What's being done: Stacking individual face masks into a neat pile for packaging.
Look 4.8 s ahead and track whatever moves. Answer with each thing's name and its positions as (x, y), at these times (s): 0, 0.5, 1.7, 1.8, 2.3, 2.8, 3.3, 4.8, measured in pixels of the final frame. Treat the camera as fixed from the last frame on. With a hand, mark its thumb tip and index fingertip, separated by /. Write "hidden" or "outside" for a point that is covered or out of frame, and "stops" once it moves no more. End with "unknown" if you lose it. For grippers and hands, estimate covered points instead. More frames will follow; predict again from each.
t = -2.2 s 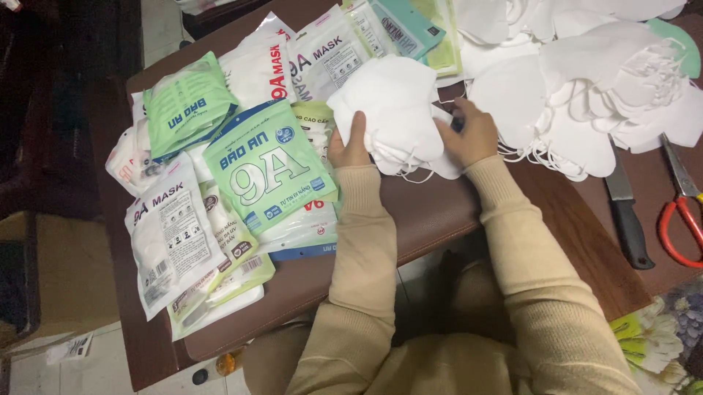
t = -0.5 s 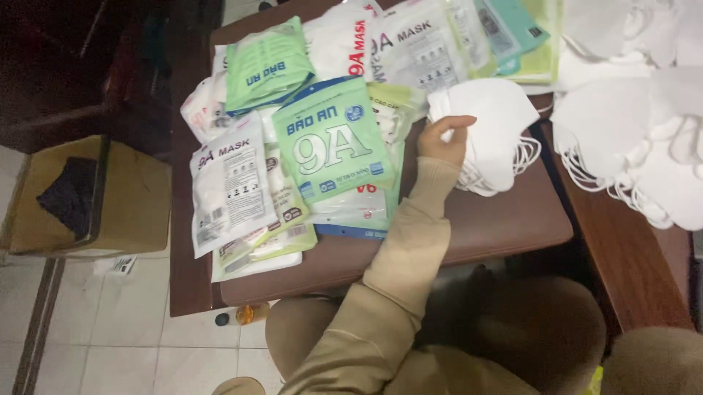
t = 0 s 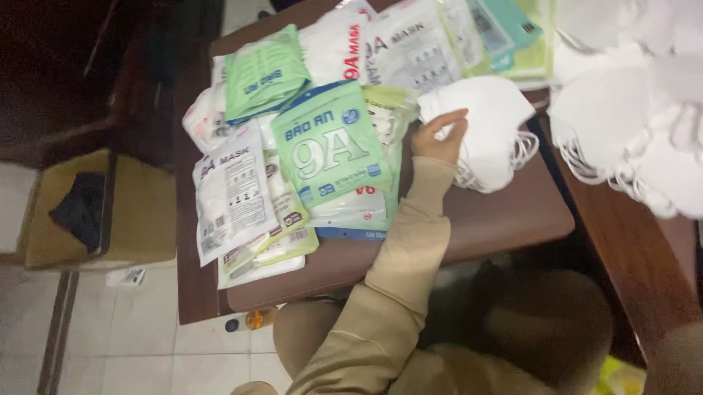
stack of white face masks: (481, 129) (481, 127) (482, 109) (485, 108) (488, 109) (498, 115) (506, 121) (490, 113)
white face mask: hidden hidden (655, 94) (655, 94) (627, 93) (627, 96) (625, 78) hidden
left hand: (470, 125)/(467, 113) (462, 121)/(462, 108) (487, 95)/(448, 87) (482, 99)/(457, 88) (479, 109)/(453, 82) (474, 111)/(489, 106) (493, 92)/(491, 95) (470, 108)/(465, 97)

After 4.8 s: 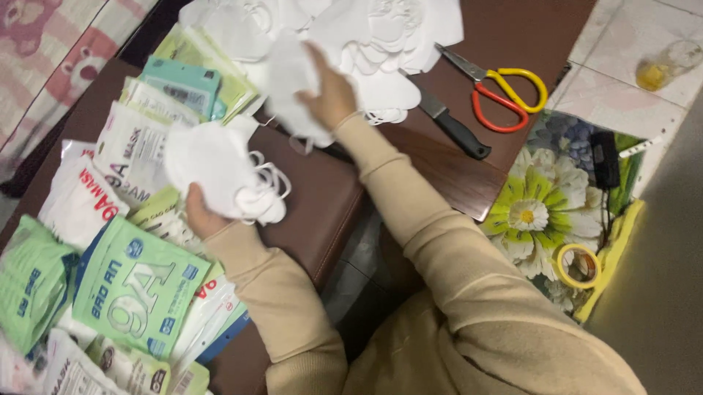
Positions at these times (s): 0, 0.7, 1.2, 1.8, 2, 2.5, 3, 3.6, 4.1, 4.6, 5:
stack of white face masks: (223, 170) (248, 176) (243, 184) (242, 176) (240, 175) (229, 179) (233, 181) (238, 175) (228, 171) (230, 176) (235, 172)
white face mask: (292, 88) (286, 151) (292, 160) (298, 169) (298, 168) (282, 162) (256, 110) hidden hidden hidden hidden
white face mask: hidden (294, 88) (236, 155) hidden hidden hidden hidden hidden hidden hidden hidden
white face mask: hidden hidden hidden (298, 99) (298, 99) (298, 99) (293, 97) (288, 96) (293, 99) (248, 155) hidden
white face mask: hidden hidden hidden hidden hidden hidden hidden hidden hidden (306, 98) (294, 88)
left hand: (196, 185)/(196, 174) (221, 182)/(226, 179) (197, 181)/(218, 178) (215, 179)/(213, 177) (216, 179)/(215, 179) (202, 186)/(202, 185) (207, 188)/(207, 186) (213, 179)/(211, 178) (201, 182)/(187, 175) (216, 167)/(202, 162) (225, 181)/(167, 176)
right hand: (296, 98)/(305, 45) (323, 56)/(325, 56) (256, 120)/(258, 120) (284, 173)/(262, 139) (283, 165)/(266, 139) (272, 184)/(260, 131) (278, 101)/(269, 95) (276, 109)/(277, 81) (307, 88)/(306, 78) (255, 142)/(255, 131) (282, 103)/(293, 81)

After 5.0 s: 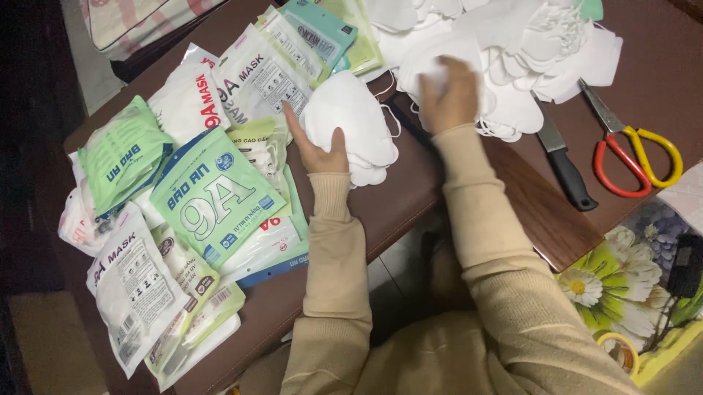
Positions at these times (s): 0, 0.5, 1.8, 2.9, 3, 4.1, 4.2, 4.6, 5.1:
white face mask: hidden hidden hidden (430, 78) (428, 78) (358, 109) (359, 110) (353, 113) (397, 93)
left hand: (336, 131)/(293, 105) (328, 134)/(334, 121) (328, 130)/(331, 120) (338, 126)/(329, 144) (338, 127)/(329, 142) (323, 121)/(322, 112) (312, 116)/(317, 111) (318, 122)/(324, 122) (322, 121)/(323, 116)
right hand: (417, 78)/(436, 61) (471, 65)/(473, 65) (452, 73)/(453, 69) (445, 86)/(476, 58) (455, 82)/(463, 67) (381, 98)/(387, 85) (382, 99)/(387, 86) (378, 96)/(379, 90) (430, 72)/(434, 73)

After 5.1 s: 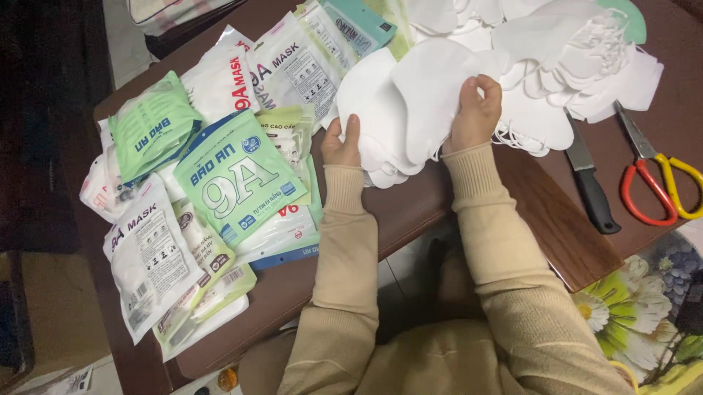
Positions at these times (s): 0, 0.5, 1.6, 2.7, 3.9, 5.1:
stack of white face masks: (373, 121) (383, 123) (345, 116) (379, 134) (381, 125) (388, 123)
white face mask: (433, 97) (395, 124) hidden hidden hidden hidden
left hand: (354, 117)/(355, 112) (357, 117)/(330, 88) (316, 123)/(283, 104) (358, 135)/(366, 131) (357, 116)/(355, 117) (371, 111)/(361, 108)
right hand: (470, 79)/(473, 80) (424, 96)/(427, 96) (376, 132)/(388, 97) (497, 94)/(503, 75) (479, 80)/(513, 54) (482, 81)/(519, 45)

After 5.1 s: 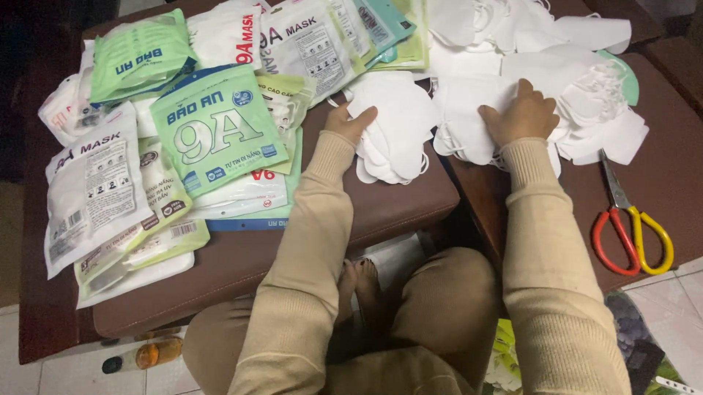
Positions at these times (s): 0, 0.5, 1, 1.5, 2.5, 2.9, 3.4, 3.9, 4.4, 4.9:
stack of white face masks: (391, 125) (395, 127) (389, 126) (388, 136) (389, 131) (393, 130) (389, 122) (390, 135) (393, 143) (392, 119)
small bunch of white face masks: (475, 114) (479, 99) (469, 90) (426, 126) (446, 107) (470, 89) (450, 103) (451, 100) (438, 116) hidden
left hand: (379, 109)/(370, 106) (383, 113)/(374, 109) (371, 104)/(364, 92) (370, 103)/(376, 108) (364, 109)/(344, 85) (376, 117)/(389, 113) (384, 95)/(414, 122) (366, 106)/(363, 106) (384, 108)/(388, 103) (358, 104)/(341, 85)
right hand: (482, 110)/(520, 86) (514, 75)/(518, 70) (505, 64)/(511, 54) (450, 90)/(452, 84) (466, 89)/(469, 84) (488, 75)/(493, 55) (474, 84)/(478, 63) (485, 72)/(493, 64) (461, 83)/(473, 67) (468, 112)/(496, 90)

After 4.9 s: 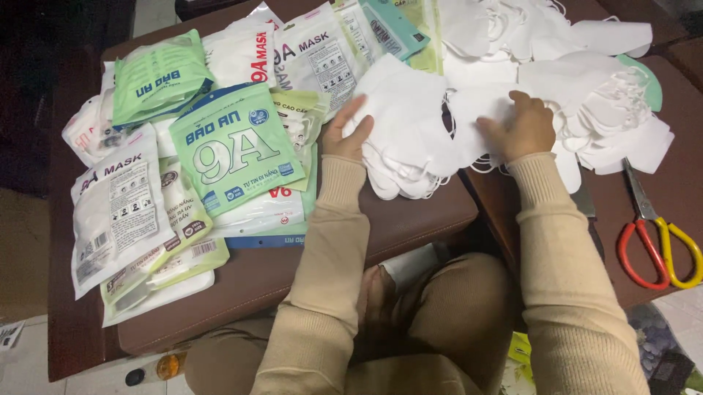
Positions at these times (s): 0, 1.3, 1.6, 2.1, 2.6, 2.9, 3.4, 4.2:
stack of white face masks: (404, 129) (408, 141) (408, 142) (410, 140) (415, 146) (391, 126) (378, 120) (388, 134)
white face mask: hidden (485, 101) (487, 113) (496, 81) (414, 124) hidden hidden hidden
left hand: (369, 115)/(352, 96) (387, 116)/(387, 120) (386, 120)/(383, 115) (376, 126)/(382, 109) (385, 109)/(391, 105) (347, 109)/(339, 104) (326, 107)/(321, 104) (359, 118)/(349, 98)
right hand: (483, 119)/(512, 96) (456, 108)/(462, 94) (493, 124)/(533, 93) (499, 95)/(512, 72) (436, 122)/(451, 94) (447, 115)/(457, 96) (409, 149)/(439, 102) (535, 102)/(540, 100)

